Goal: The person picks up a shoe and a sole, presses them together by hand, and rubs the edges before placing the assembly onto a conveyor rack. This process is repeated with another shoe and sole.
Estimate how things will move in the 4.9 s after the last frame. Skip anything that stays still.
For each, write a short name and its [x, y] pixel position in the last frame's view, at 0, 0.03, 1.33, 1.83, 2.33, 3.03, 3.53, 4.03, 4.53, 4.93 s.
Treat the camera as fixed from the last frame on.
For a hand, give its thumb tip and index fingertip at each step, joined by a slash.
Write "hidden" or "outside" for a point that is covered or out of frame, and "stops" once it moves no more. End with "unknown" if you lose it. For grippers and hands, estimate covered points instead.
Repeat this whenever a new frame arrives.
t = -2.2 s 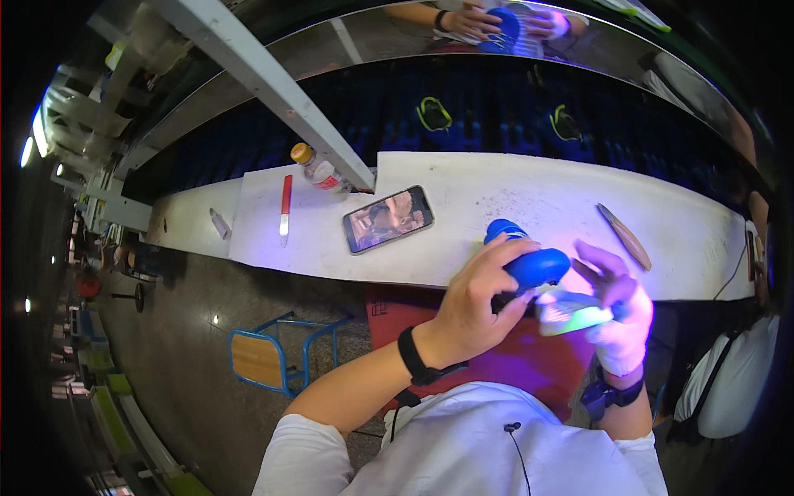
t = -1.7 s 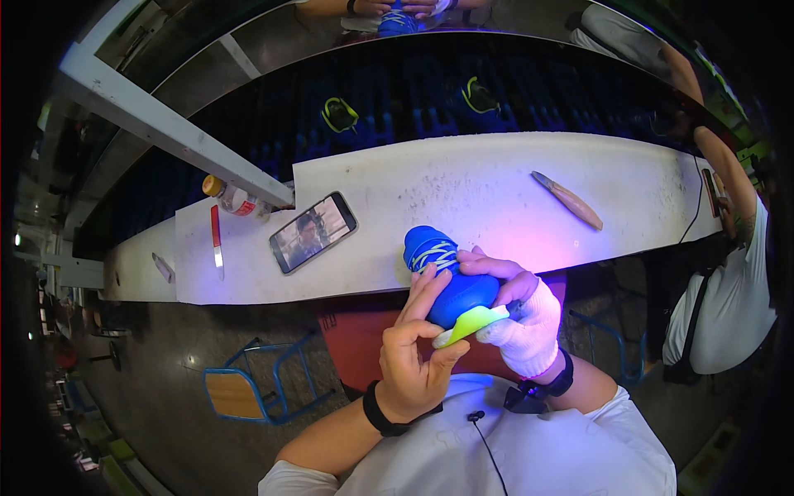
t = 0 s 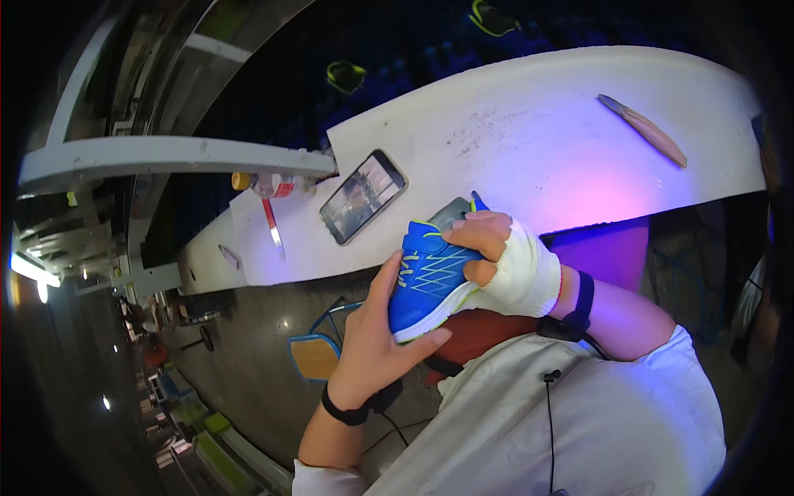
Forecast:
blue sneaker upper: [432, 267] [434, 266] [589, 208] [573, 201] [523, 211] [521, 163] [592, 258] [544, 194] hidden hidden
white and lime shoe sole: [439, 314] [442, 312] [608, 243] [580, 234] [574, 191] hidden hidden [562, 289] hidden hidden
blue sneaker upper: [345, 78] [345, 78] [345, 78] [345, 78] [345, 78] [345, 78] [345, 78] [345, 78] [345, 78] [297, 81]
left hand: [445, 328]/[400, 262] [448, 323]/[399, 257] [564, 255]/[552, 231] [551, 251]/[540, 206] [554, 265]/[516, 173] [539, 191]/[490, 146] [584, 275]/[566, 201] [491, 341]/[407, 291] [402, 217]/[346, 177] [323, 70]/[297, 68]
right hand: [464, 293]/[476, 268] [463, 291]/[474, 270] [628, 260]/[627, 204] [618, 227]/[618, 192] [540, 243]/[520, 156] [520, 93]/[509, 110] [610, 285]/[592, 190] [619, 148]/[608, 75] unknown

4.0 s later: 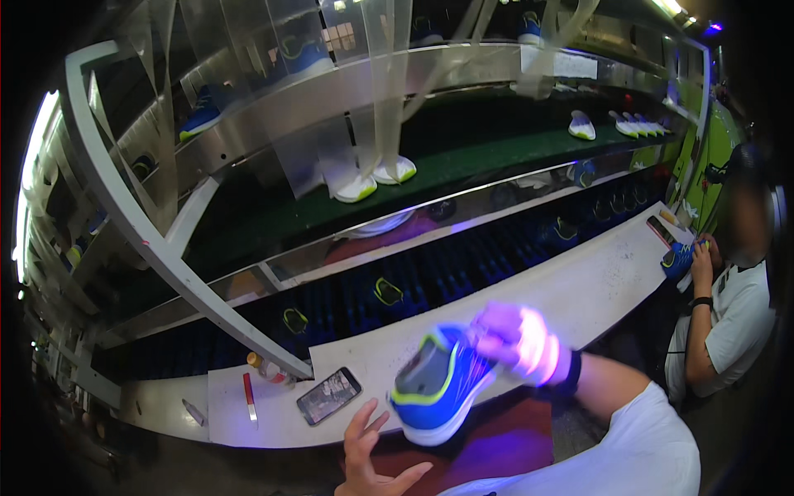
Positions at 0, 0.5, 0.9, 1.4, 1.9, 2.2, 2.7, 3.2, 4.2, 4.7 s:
blue sneaker upper: [295, 322] [295, 322] [296, 303] [350, 340] [427, 385] [438, 361] [446, 384] [447, 396] [433, 410] [409, 427]
white and lime shoe sole: [354, 187] [354, 187] [383, 177] [389, 181] [396, 187] [488, 335] [492, 397] [465, 420] [443, 440] [416, 451]
left hand: [427, 459]/[381, 416] [367, 403]/[335, 376] [313, 300]/[295, 291] [294, 322]/[291, 313] [402, 391]/[402, 389] [446, 373]/[429, 364] [463, 404]/[449, 383] [460, 436]/[436, 426] [419, 432]/[425, 421] [427, 463]/[407, 433]
right hand: [477, 350]/[462, 323] [368, 126]/[368, 112] [428, 172]/[429, 169] [430, 191]/[429, 176] [438, 193]/[434, 182] [519, 347]/[521, 325] [502, 400]/[511, 384] [464, 426]/[478, 410] [454, 437]/[459, 419] [438, 439]/[442, 422]

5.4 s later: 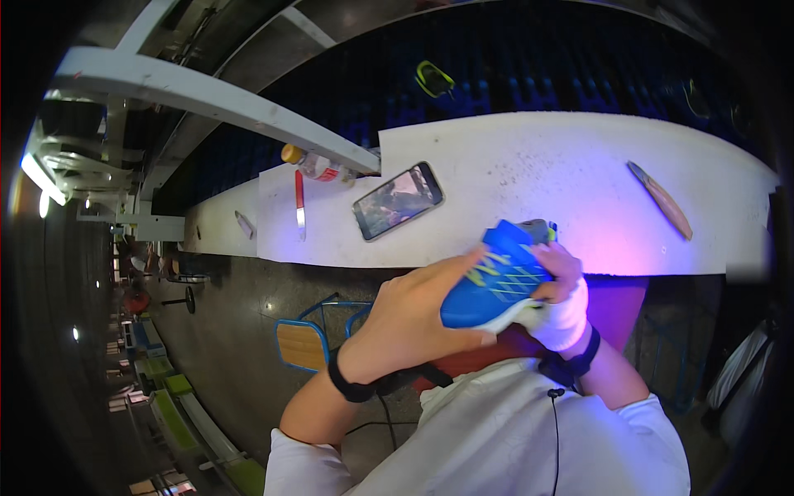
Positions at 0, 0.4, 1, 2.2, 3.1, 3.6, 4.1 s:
blue sneaker upper: [499, 275] [594, 271] [588, 275] [551, 249] [630, 261] [562, 282] [514, 284]
white and lime shoe sole: [509, 317] [611, 321] [605, 336] [599, 243] [643, 222] [559, 328] [535, 315]
left hand: [482, 333]/[483, 254] [565, 330]/[577, 283] [599, 342]/[584, 319] [565, 304]/[544, 221] [614, 301]/[590, 224] [529, 370]/[558, 285] [513, 321]/[492, 284]
right hand: [509, 302]/[535, 287] [588, 377]/[627, 297] [579, 379]/[618, 310] [584, 246]/[578, 216] [667, 229]/[631, 207] [556, 335]/[593, 246] [538, 326]/[548, 254]

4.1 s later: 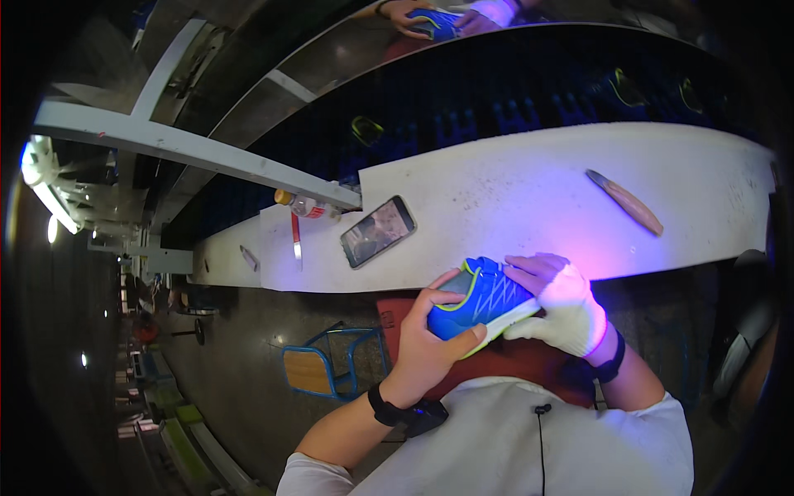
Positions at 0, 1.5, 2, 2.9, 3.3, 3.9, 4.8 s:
blue sneaker upper: [366, 130] [366, 130] [366, 130] hidden hidden [489, 226] [500, 256]
white and lime shoe sole: outside outside outside hidden hidden outside [595, 276]
left hand: [482, 331]/[461, 299] [401, 352]/[379, 325] [387, 368]/[371, 353] [354, 101]/[345, 98] [377, 111]/[374, 109] [518, 305]/[543, 279] [510, 293]/[483, 281]

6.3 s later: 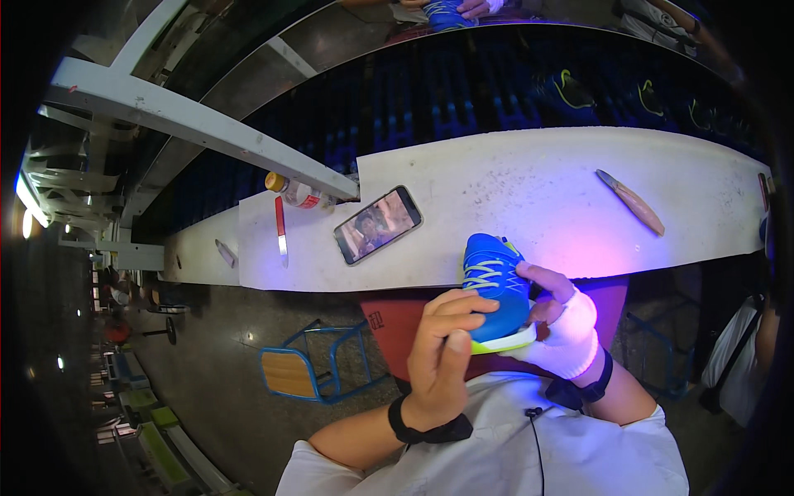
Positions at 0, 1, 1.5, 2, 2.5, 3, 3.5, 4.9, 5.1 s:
blue sneaker upper: [496, 288] [453, 302] [486, 297] [551, 289] [559, 288] [575, 267] [541, 265] [541, 297] [503, 306]
white and lime shoe sole: [502, 341] [454, 341] [482, 349] [562, 342] [579, 340] [587, 300] [585, 263] [556, 349] [506, 354]
left hand: [474, 338]/[484, 319] [455, 355]/[431, 305] [462, 350]/[458, 282] [540, 336]/[530, 310] [565, 343]/[551, 320] [558, 304]/[560, 272] [547, 308]/[532, 230] [509, 361]/[544, 287] [519, 375]/[503, 291]
right hand: [504, 341]/[527, 316] [482, 320]/[494, 302] [497, 319]/[525, 296] [534, 373]/[565, 312] [563, 368]/[591, 321] [601, 306]/[610, 269] [556, 294]/[553, 216] [543, 362]/[566, 282] [505, 344]/[520, 263]

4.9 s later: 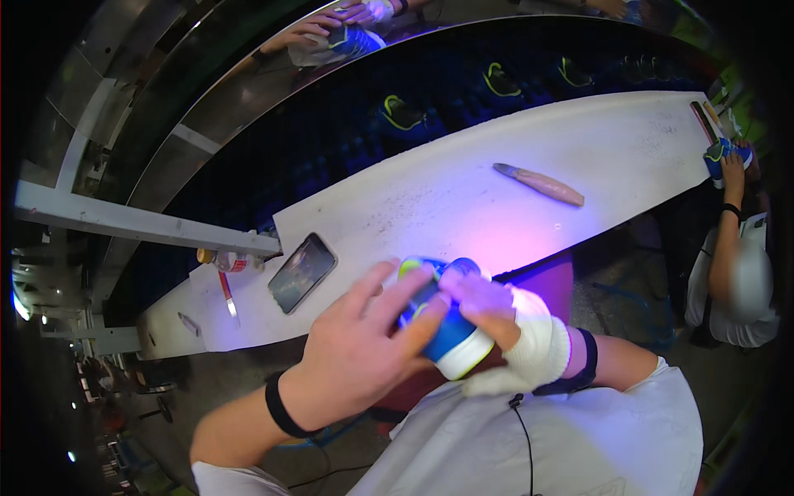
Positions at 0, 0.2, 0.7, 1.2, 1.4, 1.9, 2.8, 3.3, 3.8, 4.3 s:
blue sneaker upper: [437, 310] [408, 325] [400, 324] [389, 321] [389, 324] [390, 325] hidden hidden hidden hidden
white and lime shoe sole: [466, 355] [423, 368] [411, 360] [412, 348] [412, 349] [414, 349] hidden hidden hidden hidden
blue sneaker upper: [402, 114] [402, 114] [402, 114] [402, 114] [402, 114] [402, 114] [402, 114] [402, 114] [356, 133] [363, 157]
left hand: [431, 374]/[434, 301] [448, 384]/[398, 313] [425, 366]/[384, 330] [410, 348]/[381, 330] [408, 350]/[382, 333] [409, 348]/[384, 333] [380, 388]/[350, 358] [377, 387]/[361, 370] [359, 112]/[328, 119] [356, 145]/[359, 142]
right hand: [460, 369]/[451, 291] [426, 358]/[410, 283] [409, 356]/[374, 317] [408, 355]/[376, 321] [407, 355]/[376, 322] [413, 355]/[383, 321] unknown

